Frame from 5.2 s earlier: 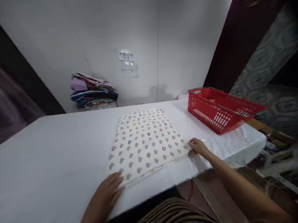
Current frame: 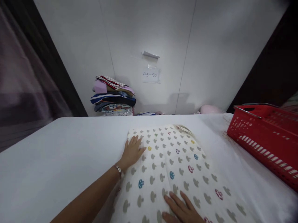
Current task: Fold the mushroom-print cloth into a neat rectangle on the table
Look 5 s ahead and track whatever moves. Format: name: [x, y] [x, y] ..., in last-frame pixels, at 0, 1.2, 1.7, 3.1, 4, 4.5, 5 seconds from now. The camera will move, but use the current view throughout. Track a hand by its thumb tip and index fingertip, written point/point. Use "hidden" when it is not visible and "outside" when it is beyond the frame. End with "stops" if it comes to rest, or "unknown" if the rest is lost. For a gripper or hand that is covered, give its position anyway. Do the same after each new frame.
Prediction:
white mushroom-print cloth: [170, 170] [167, 167] [167, 167] [166, 167] [170, 187] [174, 189] outside
left hand: [144, 147]/[141, 139] [140, 157]/[138, 149] [140, 157]/[138, 149] [140, 157]/[138, 149] [129, 185]/[124, 171] outside/[113, 204] [77, 222]/[79, 201]

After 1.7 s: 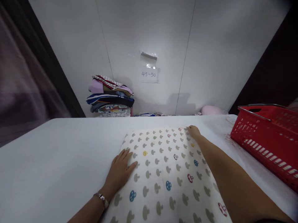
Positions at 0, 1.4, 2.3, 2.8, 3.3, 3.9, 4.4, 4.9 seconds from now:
white mushroom-print cloth: [164, 173] [163, 174] [166, 199] [170, 204] outside outside [132, 197] outside
left hand: [134, 162]/[132, 153] [134, 162]/[132, 153] [119, 198]/[115, 180] outside/[99, 221] outside/[57, 220] unknown
right hand: [187, 128]/[187, 129] [188, 130]/[189, 131] outside/[244, 206] outside/[254, 214] unknown

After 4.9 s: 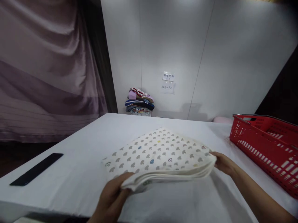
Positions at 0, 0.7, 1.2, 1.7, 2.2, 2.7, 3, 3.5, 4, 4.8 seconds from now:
white mushroom-print cloth: [161, 156] [156, 132] [172, 116] [166, 147] [168, 151] [168, 152] [168, 153] [167, 151] stops
left hand: [127, 187]/[133, 178] [129, 98]/[128, 102] [131, 109]/[131, 109] [123, 158]/[126, 157] [119, 179]/[127, 168] [148, 177]/[150, 176] [148, 174]/[150, 174] [148, 174]/[149, 175] [147, 176]/[147, 178] [149, 179]/[150, 179]

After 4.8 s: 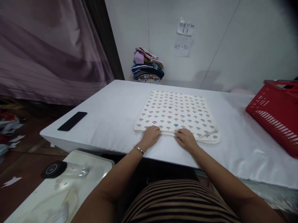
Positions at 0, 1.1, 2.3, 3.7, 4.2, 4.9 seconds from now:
left hand: [160, 135]/[161, 134] [161, 132]/[160, 133] [155, 110]/[160, 109] [155, 132]/[158, 131] [152, 132]/[155, 132] [151, 134]/[155, 131]
right hand: [176, 137]/[174, 135] [176, 135]/[173, 134] [192, 115]/[189, 113] [193, 140]/[187, 136] [199, 141]/[190, 136] [161, 135]/[156, 132]

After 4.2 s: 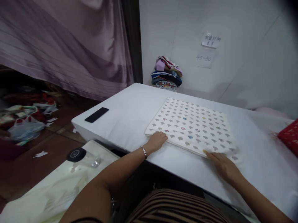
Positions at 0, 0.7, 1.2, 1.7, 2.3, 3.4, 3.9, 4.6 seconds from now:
white mushroom-print cloth: [193, 126] [197, 129] [195, 130] [197, 130] [196, 129] [194, 127] [186, 125] [186, 123]
left hand: [164, 139]/[167, 139] [163, 140]/[167, 138] [146, 141]/[148, 139] [145, 136]/[145, 137] [142, 137]/[144, 132] [141, 137]/[145, 136] [159, 141]/[162, 140] [164, 140]/[166, 138]
right hand: [215, 160]/[204, 151] [172, 143]/[168, 140] [172, 144]/[167, 140] [171, 143]/[166, 139] [170, 144]/[165, 141] [170, 145]/[166, 142] [167, 143]/[165, 140] [243, 168]/[238, 161]

